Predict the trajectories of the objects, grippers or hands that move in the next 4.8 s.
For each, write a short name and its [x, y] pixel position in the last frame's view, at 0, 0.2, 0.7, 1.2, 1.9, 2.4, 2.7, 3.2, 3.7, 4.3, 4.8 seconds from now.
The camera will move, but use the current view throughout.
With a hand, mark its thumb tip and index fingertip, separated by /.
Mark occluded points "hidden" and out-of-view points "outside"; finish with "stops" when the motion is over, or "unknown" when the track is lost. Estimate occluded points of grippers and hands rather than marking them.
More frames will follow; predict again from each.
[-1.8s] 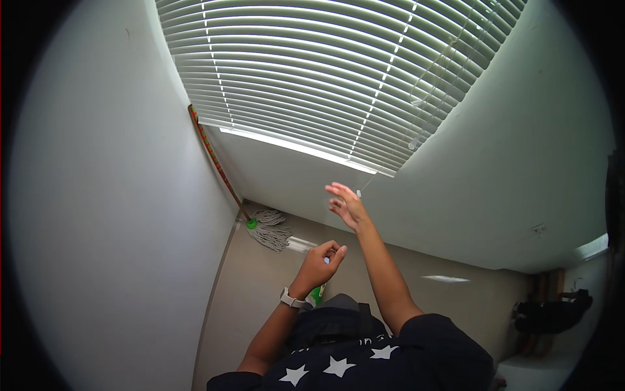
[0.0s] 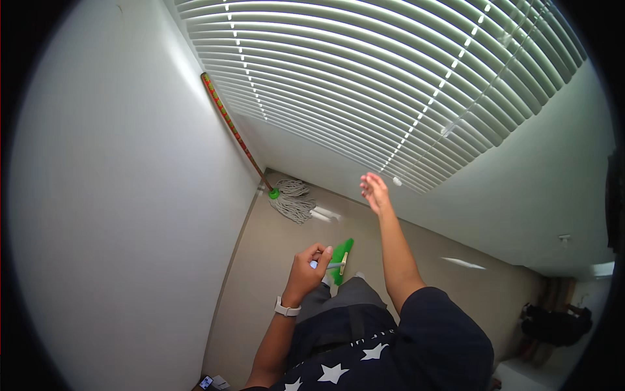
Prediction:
green broom with light blue handle: [331, 265] [337, 269] [364, 283] [401, 323] [400, 330] [354, 345] [344, 350] [354, 364] [372, 382] [385, 387] [369, 373]
left hand: [333, 249]/[329, 258] [336, 250]/[332, 260] [383, 275]/[376, 284] [455, 361]/[443, 360] [406, 344]/[399, 346] [387, 366]/[380, 366] [379, 376]/[378, 369] [365, 352]/[356, 348] [367, 358]/[374, 358] [383, 360]/[382, 361] [373, 346]/[369, 345]
right hand: [370, 179]/[369, 178] [354, 233]/[353, 233] [360, 286]/[364, 275] [392, 307]/[393, 305] [383, 322]/[385, 319] [356, 335]/[355, 330] [356, 332]/[354, 328] [355, 378]/[364, 377] outside outside [407, 390]/[411, 381]

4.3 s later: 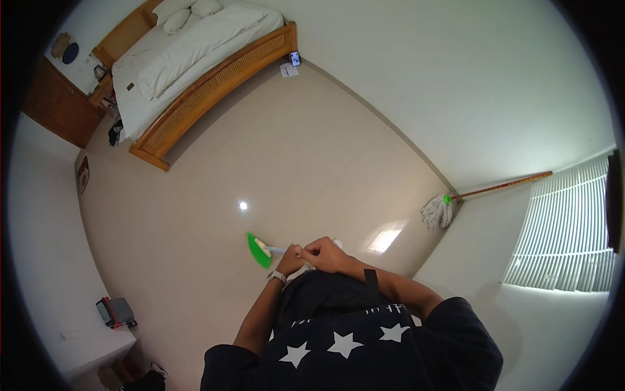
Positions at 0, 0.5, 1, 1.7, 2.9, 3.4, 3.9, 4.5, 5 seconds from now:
green broom with light blue handle: [284, 251] [345, 235] [319, 268] [369, 218] [289, 252] [335, 213] [339, 206] [326, 209] [315, 211]
left hand: [305, 257]/[301, 256] [361, 247]/[355, 244] [347, 269]/[339, 264] [390, 223]/[384, 223] [309, 261]/[303, 257] [345, 224]/[340, 222] [353, 221]/[349, 219] [317, 240]/[323, 229] [321, 230]/[327, 221]
right hand: [297, 253]/[310, 260] [322, 277]/[337, 283] [357, 251]/[370, 267] [392, 226]/[402, 234] [305, 251]/[316, 261] [304, 243]/[319, 250] [359, 197]/[355, 208] [276, 222]/[281, 228] [305, 203]/[299, 215]

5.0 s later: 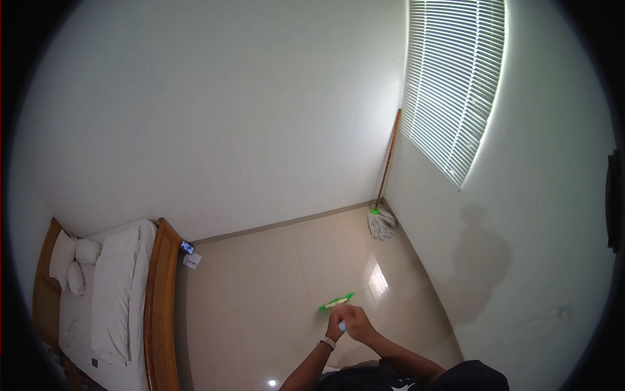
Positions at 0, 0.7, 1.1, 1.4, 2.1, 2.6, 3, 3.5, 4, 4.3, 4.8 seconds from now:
green broom with light blue handle: [340, 313] [376, 382] [382, 363] [384, 365] [388, 370] [412, 388] [386, 388] [368, 334] [413, 372] [407, 378] [318, 362]
left hand: [354, 318]/[349, 310] [386, 371]/[386, 365] [391, 369]/[387, 363] outside/[411, 386] [396, 375]/[396, 366] outside/[413, 388] [388, 387]/[390, 384] [379, 349]/[378, 344] outside/[409, 388] outside/[408, 387] [339, 366]/[335, 364]
right hand: [335, 313]/[339, 323] [366, 376]/[373, 379] [396, 387]/outside outside outside outside [381, 385]/[379, 384] [380, 363]/[384, 375] [398, 377]/[401, 382] [395, 388]/[400, 390] [315, 372]/[324, 377]

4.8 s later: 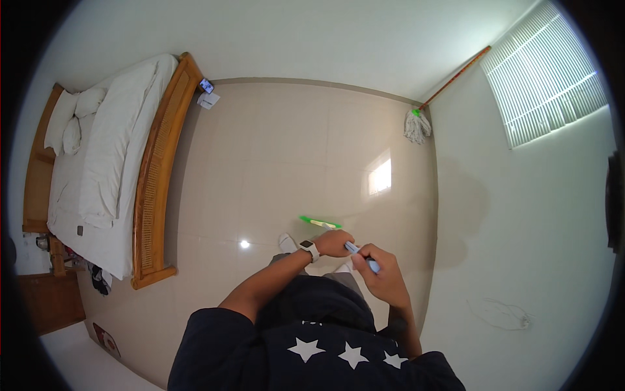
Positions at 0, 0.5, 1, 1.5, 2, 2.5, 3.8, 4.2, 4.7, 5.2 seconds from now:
green broom with light blue handle: [343, 241] [261, 255] [250, 261] [211, 286] [202, 293] [278, 254] [392, 153] [409, 129] [426, 116] [409, 126]
left hand: [351, 252]/[347, 248] [279, 253]/[274, 253] [266, 258]/[264, 256] [238, 284]/[236, 278] [226, 291]/[228, 288] [289, 260]/[286, 258] [391, 178]/[385, 175] [403, 156]/[397, 153] [418, 138]/[412, 139] [417, 126]/[413, 130]
right hand: [356, 256]/[362, 264] [285, 236]/[290, 257] [223, 295]/[231, 293] [189, 318]/[199, 319] [187, 311]/[198, 314] [225, 305]/[239, 309] [400, 170]/[405, 189] [440, 117]/[442, 127] [441, 93]/[441, 96] [462, 68]/[469, 75]

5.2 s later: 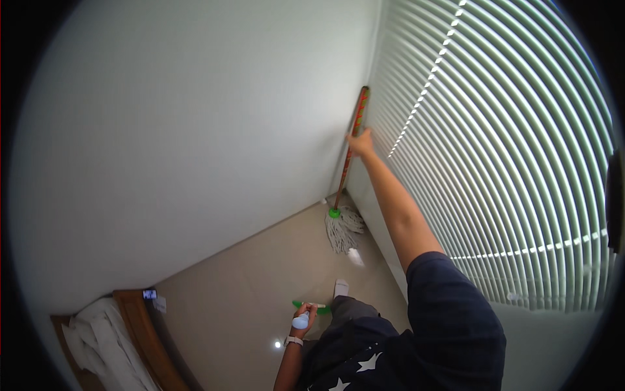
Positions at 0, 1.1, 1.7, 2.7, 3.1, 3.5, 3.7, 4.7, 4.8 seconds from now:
green broom with light blue handle: [307, 313] [294, 320] [286, 330] [322, 372] [353, 382] [345, 389] outside outside outside
string mop with red and green handle: [348, 160] [389, 220] [379, 253] [445, 387] [453, 390] [453, 387] [452, 385] [448, 377] [448, 378]
left hand: [318, 304]/[316, 308] [302, 319]/[303, 324] [292, 324]/[293, 328] [330, 366]/[322, 369] [366, 372]/[354, 377] [357, 379]/[345, 385] [351, 388]/outside outside outside
right hand: [352, 133]/[370, 130] [404, 197]/[398, 221] [396, 251]/[388, 272] outside outside outside outside [472, 389]/[465, 387] [472, 390]/[464, 389]

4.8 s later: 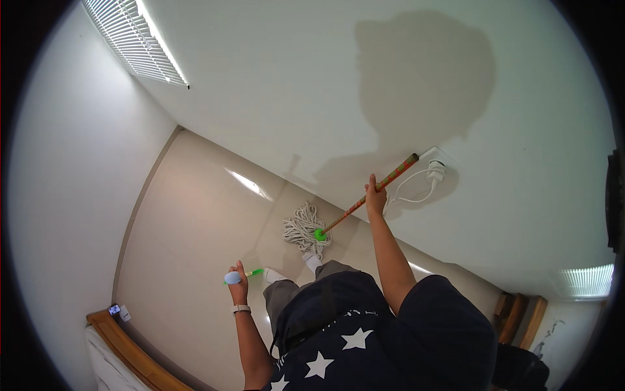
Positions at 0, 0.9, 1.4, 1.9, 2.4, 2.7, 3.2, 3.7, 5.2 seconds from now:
green broom with light blue handle: [240, 276] [248, 301] [252, 311] [256, 289] [301, 243] [315, 243] [312, 237] [283, 220] [269, 288]
left hand: [237, 261]/[239, 275] [271, 288]/[272, 287] [281, 309]/[280, 299] [271, 278]/[270, 283] [318, 243]/[312, 239] [334, 243]/[328, 238] [327, 235]/[324, 231] [299, 217]/[295, 214] [293, 280]/[291, 281]
right hand: [372, 175]/[369, 186] [226, 320]/[227, 313] [223, 326]/[236, 338] [262, 319]/[254, 304] [305, 247]/[311, 252] [320, 245]/[330, 251] [309, 237]/[319, 245] [290, 224]/[296, 231] [264, 305]/[274, 306]

